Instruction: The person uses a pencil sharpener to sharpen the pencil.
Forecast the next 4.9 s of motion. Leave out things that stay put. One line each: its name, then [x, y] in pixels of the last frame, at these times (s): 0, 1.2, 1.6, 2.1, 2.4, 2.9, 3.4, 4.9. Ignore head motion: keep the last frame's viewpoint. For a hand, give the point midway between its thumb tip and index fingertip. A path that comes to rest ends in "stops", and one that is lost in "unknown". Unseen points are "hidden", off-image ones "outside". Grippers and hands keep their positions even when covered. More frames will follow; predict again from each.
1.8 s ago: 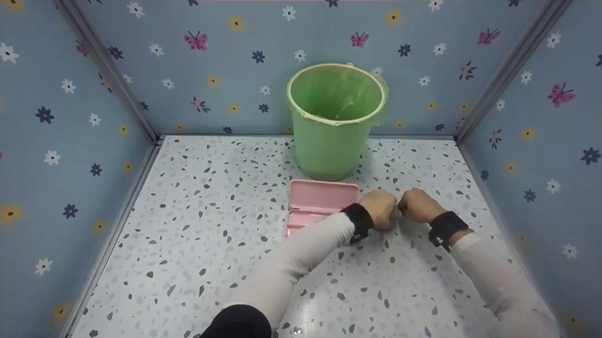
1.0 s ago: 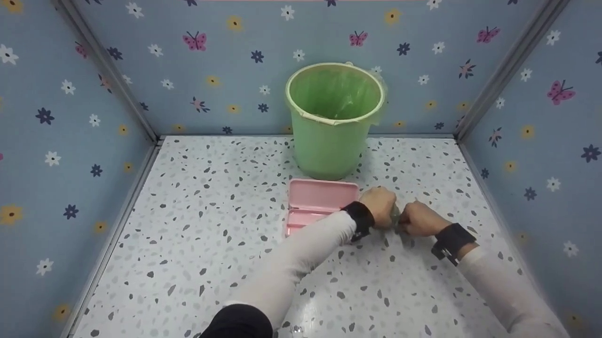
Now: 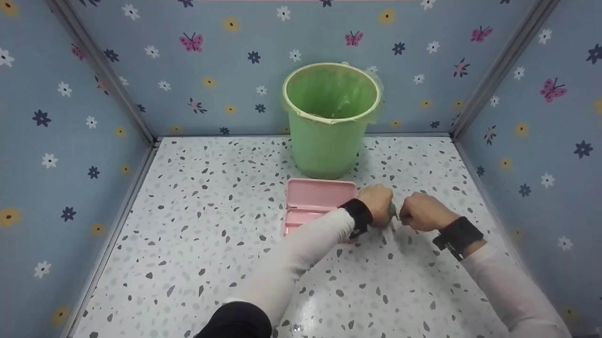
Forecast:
pencil sharpener crank handle: [400, 217] [402, 201] [398, 200] [396, 205] [398, 212] [397, 220] [399, 222] [400, 200]
right hand: [399, 217] [396, 195] [391, 197] [390, 208] [392, 214] [389, 222] [397, 222] [395, 194]

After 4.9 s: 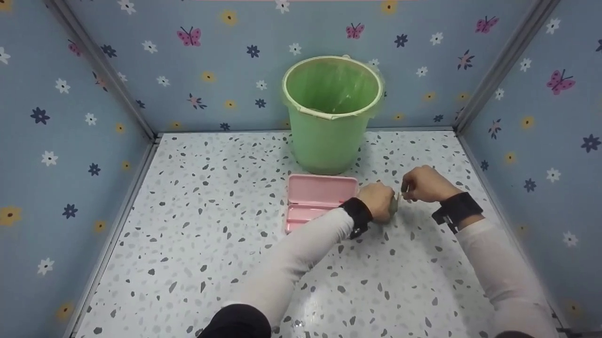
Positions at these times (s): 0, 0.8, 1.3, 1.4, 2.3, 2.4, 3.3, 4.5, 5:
pencil sharpener crank handle: [402, 195] [400, 195] [399, 201] [399, 203] [399, 214] [399, 216] [404, 208] [402, 196] [400, 197]
right hand: [397, 189] [394, 192] [394, 203] [394, 204] [393, 217] [394, 218] [398, 206] [396, 189] [393, 190]

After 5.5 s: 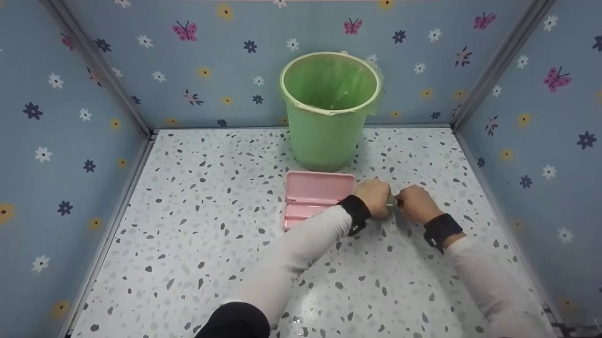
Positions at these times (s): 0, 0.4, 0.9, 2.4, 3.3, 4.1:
pencil sharpener crank handle: [397, 202] [396, 209] [397, 214] [401, 195] [396, 201] [396, 212]
right hand: [392, 200] [392, 211] [395, 216] [398, 193] [393, 201] [391, 214]

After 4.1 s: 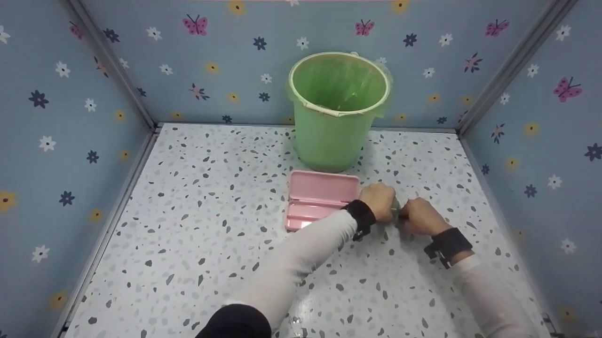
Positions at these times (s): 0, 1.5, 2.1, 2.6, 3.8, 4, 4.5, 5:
pencil sharpener crank handle: [400, 216] [404, 204] [405, 200] [400, 196] [400, 214] [400, 217] [403, 216] [404, 211]
right hand: [394, 218] [399, 202] [400, 197] [395, 190] [394, 217] [394, 218] [401, 217] [404, 210]

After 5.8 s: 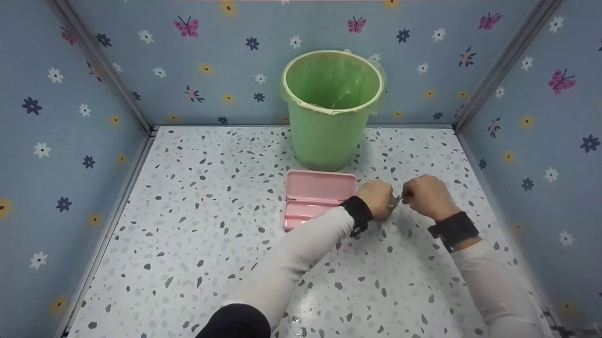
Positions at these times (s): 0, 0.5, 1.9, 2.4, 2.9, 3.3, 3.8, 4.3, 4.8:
pencil sharpener crank handle: [401, 196] [399, 193] [396, 209] [397, 215] [400, 210] [402, 206] [402, 195] [398, 191] [397, 200]
right hand: [397, 194] [395, 187] [392, 210] [390, 217] [396, 210] [397, 203] [396, 190] [391, 187] [391, 199]

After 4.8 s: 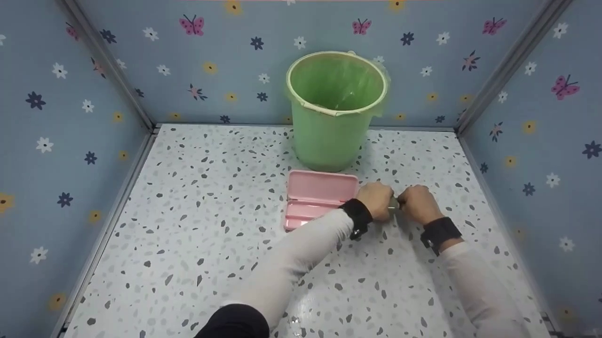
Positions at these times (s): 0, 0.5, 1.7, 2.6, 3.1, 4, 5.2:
pencil sharpener crank handle: [398, 202] [398, 208] [404, 209] [398, 202] [397, 211] [400, 217] [401, 193]
right hand: [392, 201] [391, 208] [398, 206] [393, 200] [392, 208] [394, 217] [394, 188]

